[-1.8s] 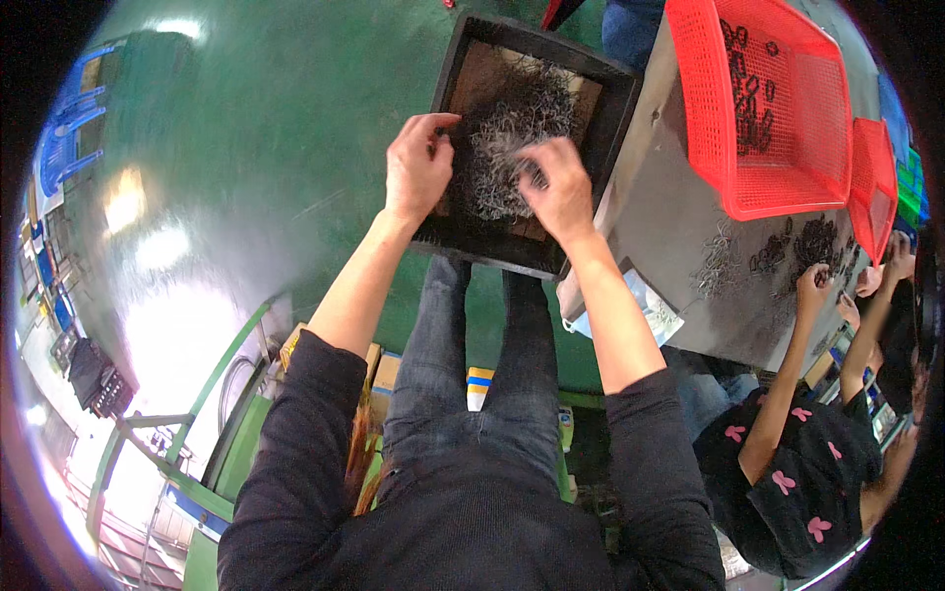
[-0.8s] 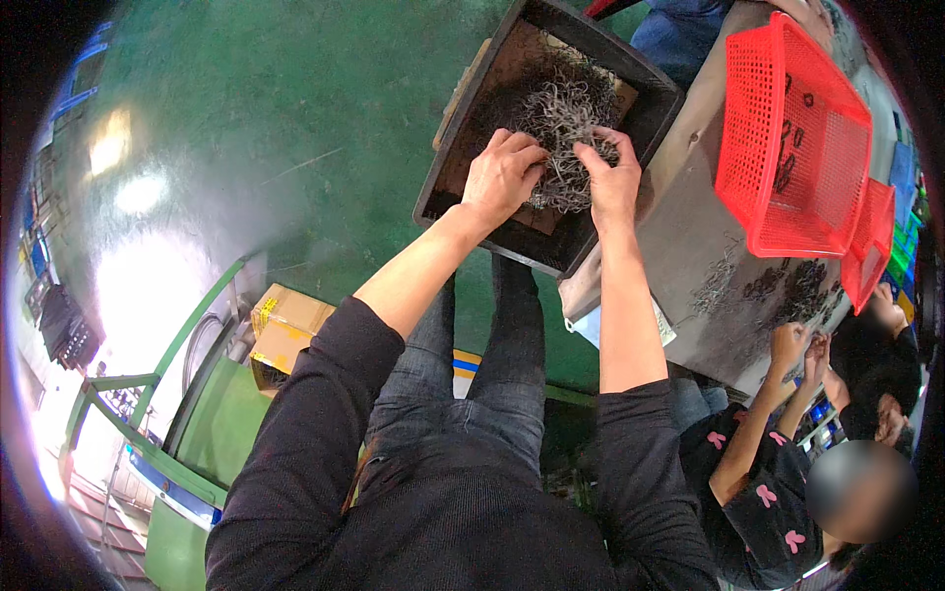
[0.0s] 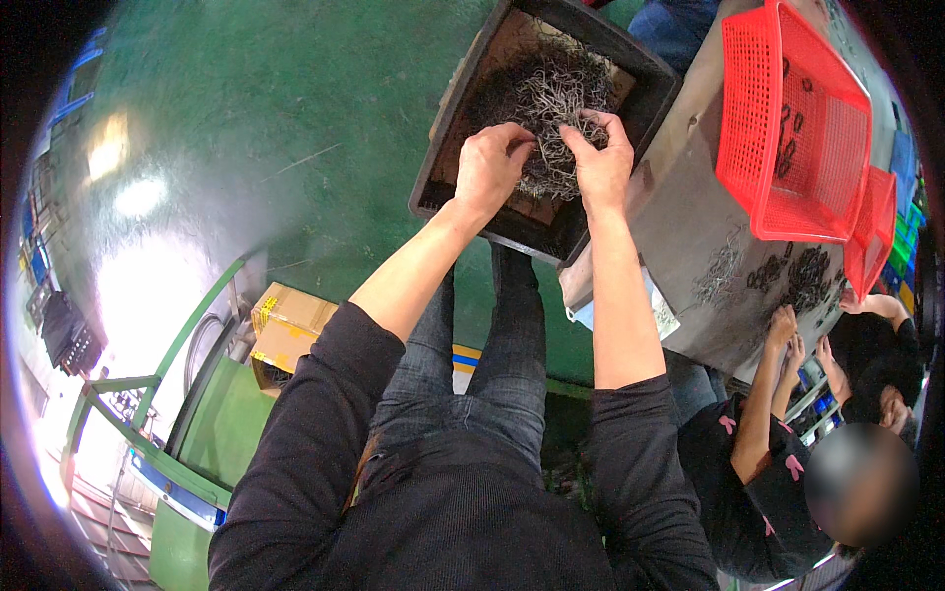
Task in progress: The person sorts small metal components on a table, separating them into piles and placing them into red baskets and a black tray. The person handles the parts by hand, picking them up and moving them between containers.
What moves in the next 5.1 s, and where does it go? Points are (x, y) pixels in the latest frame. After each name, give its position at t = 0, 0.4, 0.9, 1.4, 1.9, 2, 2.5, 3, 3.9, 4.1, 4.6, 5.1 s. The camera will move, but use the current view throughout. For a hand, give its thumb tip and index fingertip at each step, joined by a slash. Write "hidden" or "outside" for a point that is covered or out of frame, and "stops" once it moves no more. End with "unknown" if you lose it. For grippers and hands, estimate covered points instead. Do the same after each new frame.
large tangled clump of metal hooks: (555, 121) (565, 120) (566, 135) (573, 130) (562, 130) (567, 130) (572, 127) (570, 126) (564, 126) (561, 133) stops
left hand: (531, 142)/(526, 133) (514, 147)/(512, 140) (538, 112)/(552, 86) (552, 114)/(565, 108) (515, 94)/(541, 60) (526, 105)/(556, 71) (542, 99)/(546, 73) (534, 103)/(537, 73) (515, 110)/(527, 71) (516, 166)/(529, 132) (530, 141)/(517, 108) (506, 143)/(524, 112)
right hand: (572, 127)/(590, 116) (579, 124)/(600, 116) (586, 134)/(602, 121) (573, 138)/(593, 107) (578, 134)/(591, 118) (577, 134)/(590, 117) (576, 122)/(591, 111) (571, 122)/(590, 115) (589, 121)/(600, 119) (594, 115)/(600, 115) (594, 115)/(601, 114) (609, 119)/(609, 121)

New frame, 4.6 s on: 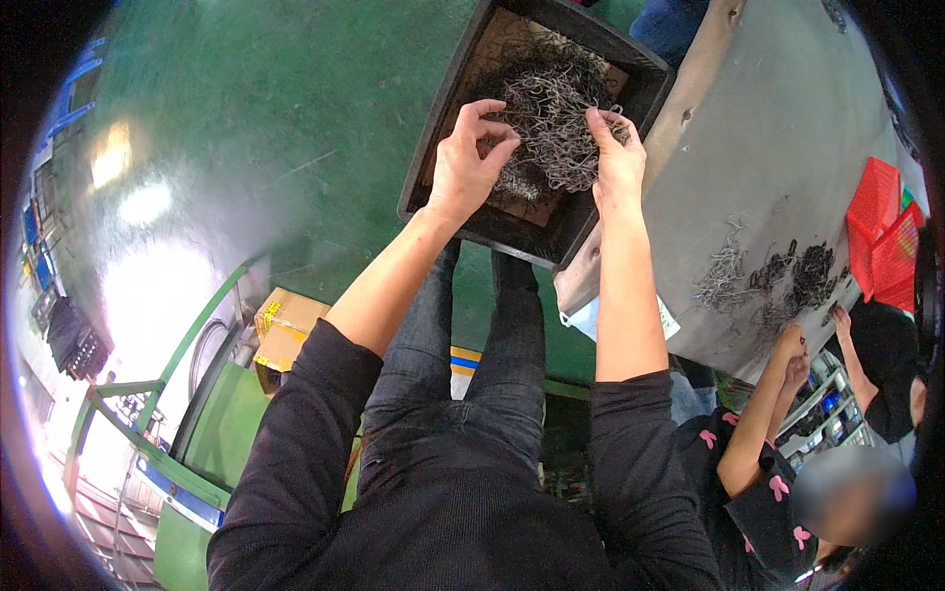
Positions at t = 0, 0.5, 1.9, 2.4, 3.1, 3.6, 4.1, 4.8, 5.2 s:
large tangled clump of metal hooks: (552, 127) (554, 133) (547, 127) (549, 117) (512, 137) (510, 143) (521, 136) (523, 136) (533, 132)
left hand: (515, 142)/(501, 109) (492, 145)/(508, 113) (481, 129)/(488, 109) (509, 87)/(527, 125) (516, 123)/(513, 130) (514, 123)/(511, 118) (482, 145)/(491, 121) (483, 164)/(507, 121) (507, 118)/(497, 133)
right hand: (581, 112)/(589, 112) (597, 116)/(598, 118) (552, 113)/(573, 114) (504, 158)/(519, 128) (551, 153)/(552, 129) (552, 151)/(550, 137) (554, 112)/(537, 90) (562, 117)/(559, 93) (552, 165)/(556, 146)

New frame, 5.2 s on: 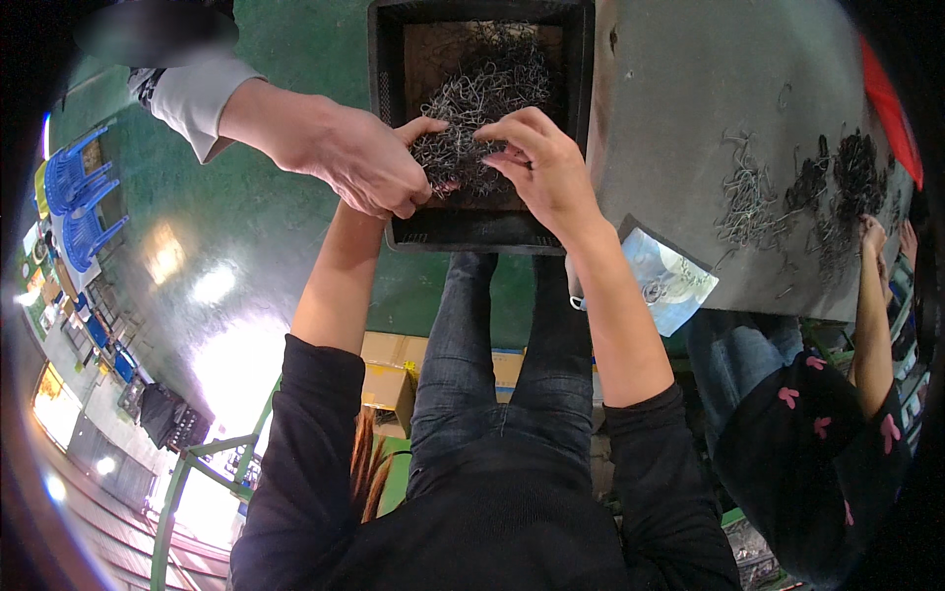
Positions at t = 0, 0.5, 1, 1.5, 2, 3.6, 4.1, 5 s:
large tangled clump of metal hooks: (467, 130) (478, 126) (469, 132) (464, 143) (453, 144) (486, 148) (469, 146) (496, 114)
left hand: (439, 128)/(442, 143) (431, 141)/(441, 124) (423, 131)/(438, 127) (433, 147)/(446, 135) (456, 169)/(458, 135) (479, 212)/(470, 175) (411, 134)/(424, 127) (422, 246)/(416, 217)
right hand: (494, 155)/(487, 135) (516, 133)/(508, 139) (522, 131)/(513, 124) (527, 73)/(534, 44) (530, 105)/(535, 84) (513, 122)/(525, 120) (500, 114)/(505, 93) (686, 196)/(685, 176)

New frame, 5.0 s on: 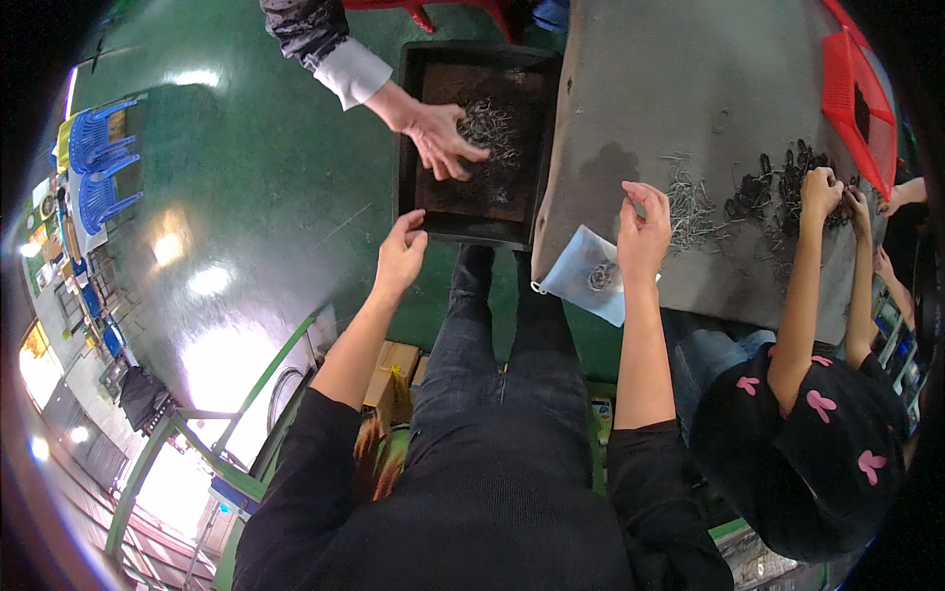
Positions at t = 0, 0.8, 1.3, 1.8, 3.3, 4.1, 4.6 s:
left hand: (423, 235)/(422, 213) (478, 268)/(477, 245) (463, 249)/(462, 221) (466, 223)/(460, 214) (472, 197)/(452, 196) (580, 210)/(589, 199) (701, 142)/(711, 132)
right hand: (628, 202)/(627, 187) (659, 165)/(669, 143) (500, 222)/(503, 201) (501, 214)/(499, 207) (495, 218)/(499, 214) (697, 203)/(724, 199) (744, 179)/(756, 172)

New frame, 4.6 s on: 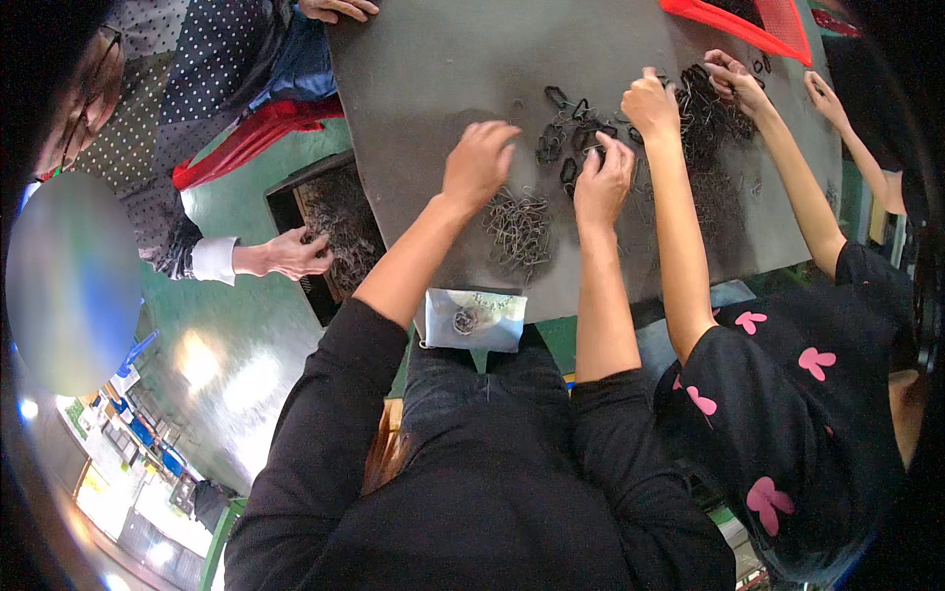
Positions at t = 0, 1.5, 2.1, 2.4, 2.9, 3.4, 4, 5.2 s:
handful of black oval rings: (561, 133) (561, 133) (561, 133) (507, 150) (483, 159) (509, 148) (537, 137) (431, 171)
left hand: (509, 147)/(516, 129) (498, 179)/(502, 178) (484, 182)/(490, 190) (496, 149)/(483, 142) (501, 141)/(495, 153) (546, 163)/(538, 155) (541, 145)/(528, 130) (430, 162)/(443, 147)
right hand: (589, 150)/(601, 134) (500, 46)/(515, 17) (513, 102)/(510, 92) (522, 139)/(528, 122) (589, 161)/(592, 156) (579, 159)/(582, 138) (612, 161)/(611, 155) (468, 214)/(480, 207)

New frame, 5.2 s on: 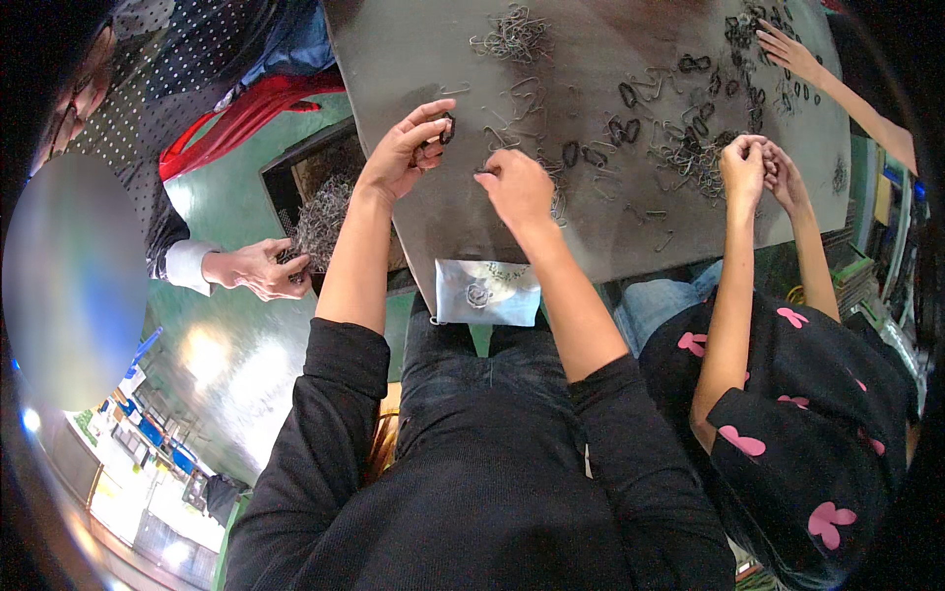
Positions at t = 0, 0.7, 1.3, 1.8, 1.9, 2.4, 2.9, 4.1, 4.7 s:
handful of black oval rings: (437, 133) (487, 184) (510, 150) outside hidden hidden hidden hidden hidden
small bunch of black oval rings: hidden hidden hidden (591, 149) (589, 140) (598, 118) (634, 125) (598, 136) (629, 185)
left hand: (436, 123)/(449, 108) (487, 149)/(500, 155) (500, 118)/(527, 124) outside unknown
right hand: (478, 179)/(491, 172) (567, 148)/(586, 139) (505, 169)/(510, 136) (582, 151)/(590, 127) (586, 142)/(596, 119) (598, 128)/(621, 105) (627, 129)/(644, 116) (590, 140)/(604, 135) (643, 178)/(641, 171)

